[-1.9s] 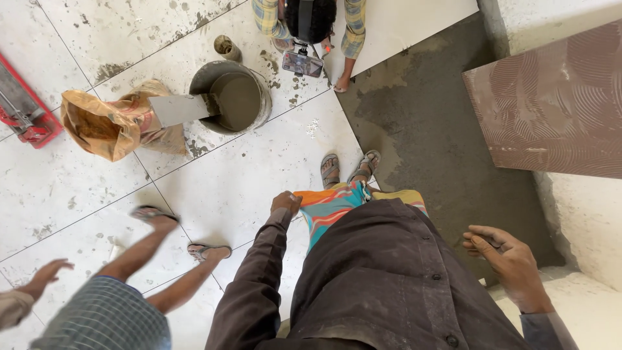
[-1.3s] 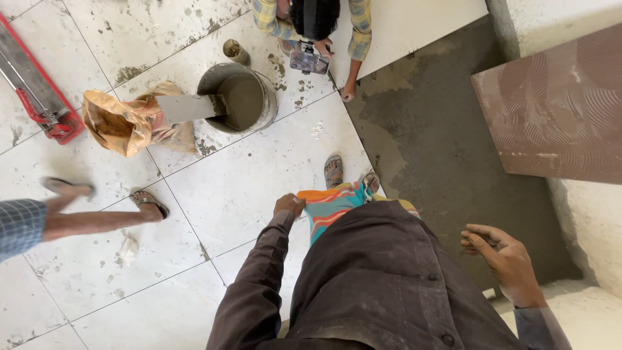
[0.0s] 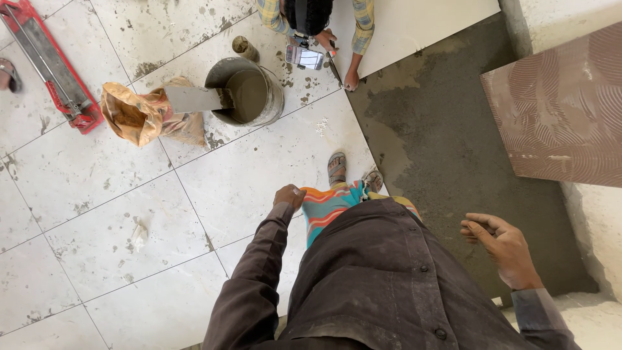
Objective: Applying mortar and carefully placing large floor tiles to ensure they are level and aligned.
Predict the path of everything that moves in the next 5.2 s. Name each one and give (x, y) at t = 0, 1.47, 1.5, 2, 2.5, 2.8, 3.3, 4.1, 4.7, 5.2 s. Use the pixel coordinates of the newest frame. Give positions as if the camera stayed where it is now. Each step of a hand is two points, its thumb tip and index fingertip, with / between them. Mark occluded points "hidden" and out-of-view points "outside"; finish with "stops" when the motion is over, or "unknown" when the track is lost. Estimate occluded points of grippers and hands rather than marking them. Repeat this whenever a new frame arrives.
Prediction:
small white tile spacers: hidden hidden hidden hidden (430, 219) (424, 216) (425, 219) (423, 223) (420, 224) (418, 226)
left hand: (305, 191)/(297, 192) (304, 189)/(295, 191) (304, 189)/(296, 191) (285, 180)/(279, 183) (265, 175)/(260, 180) stops
right hand: (472, 225)/(469, 218) (466, 219)/(462, 211) (466, 218)/(462, 211) (438, 215)/(436, 209) (415, 213)/(416, 209) (409, 211)/(411, 207) (410, 213)/(411, 208) (409, 217)/(410, 213) (406, 218)/(408, 214) (404, 219)/(405, 215)

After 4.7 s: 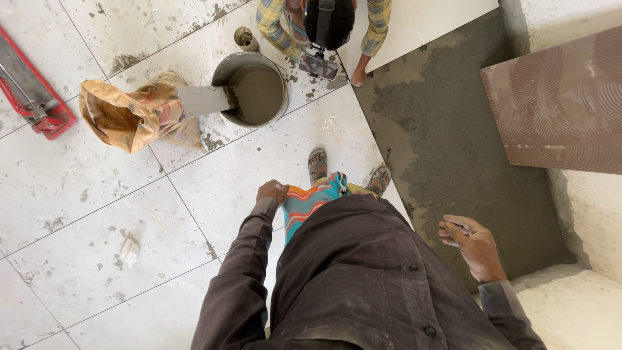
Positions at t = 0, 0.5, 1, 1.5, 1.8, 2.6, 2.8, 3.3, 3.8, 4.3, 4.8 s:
small white tile spacers: (463, 229) (460, 231) (459, 232) (461, 233) (458, 233) (455, 232) (454, 233) (454, 233) (452, 233) (448, 235) (445, 232)
right hand: (449, 225)/(446, 219) (447, 226)/(444, 220) (445, 227)/(443, 221) (446, 228)/(444, 222) (444, 227)/(441, 221) (441, 227)/(439, 221) (440, 228)/(438, 222) (439, 228)/(438, 222) (437, 228)/(436, 222) (433, 230)/(432, 224) (430, 227)/(430, 222)

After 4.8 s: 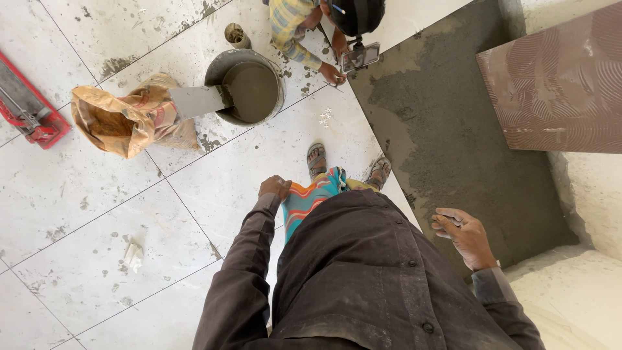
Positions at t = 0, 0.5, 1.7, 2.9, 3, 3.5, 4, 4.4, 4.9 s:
small white tile spacers: (455, 221) (456, 219) (452, 221) (447, 223) (447, 223) (445, 221) (444, 229) (442, 223) (440, 224)
right hand: (439, 217)/(438, 211) (440, 215)/(438, 210) (436, 217)/(436, 213) (433, 218)/(432, 215) (433, 218)/(432, 215) (431, 217)/(431, 213) (431, 224)/(428, 219) stops

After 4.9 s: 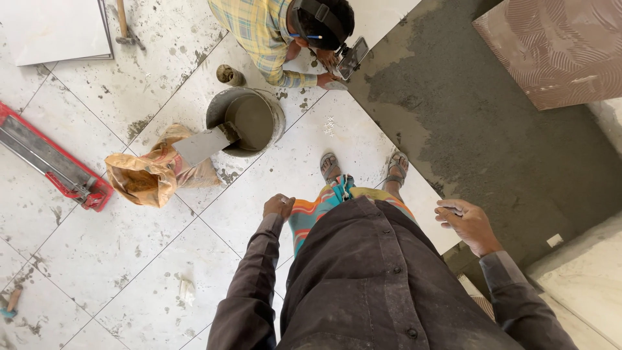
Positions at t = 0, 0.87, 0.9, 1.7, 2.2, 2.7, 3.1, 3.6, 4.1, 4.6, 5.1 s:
small white tile spacers: (456, 211) (453, 217) (453, 218) (452, 222) (450, 223) (450, 223) stops

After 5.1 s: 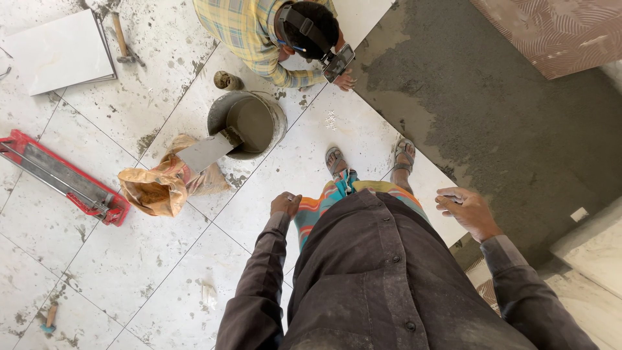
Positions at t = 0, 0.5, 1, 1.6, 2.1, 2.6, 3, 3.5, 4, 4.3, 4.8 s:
small white tile spacers: (456, 199) (456, 201) (453, 199) (452, 196) (453, 193) (454, 204) (465, 195) (465, 183) (463, 179) (465, 176) (467, 174)
left hand: (300, 196)/(293, 199) (300, 197)/(292, 200) (300, 196)/(292, 200) (300, 195)/(292, 199) (299, 195)/(292, 198) (295, 191)/(288, 195) (296, 194)/(289, 198) (299, 198)/(292, 203) (299, 201)/(293, 206) (300, 204)/(295, 209) (299, 210)/(294, 215)
right hand: (439, 199)/(440, 194) (438, 200)/(440, 195) (437, 199)/(438, 193) (435, 196)/(436, 190) (437, 194)/(438, 189) (440, 203)/(441, 200) (452, 196)/(454, 195) (451, 185)/(453, 184) (451, 181)/(453, 181) (455, 177)/(456, 177) (458, 176)/(458, 177)

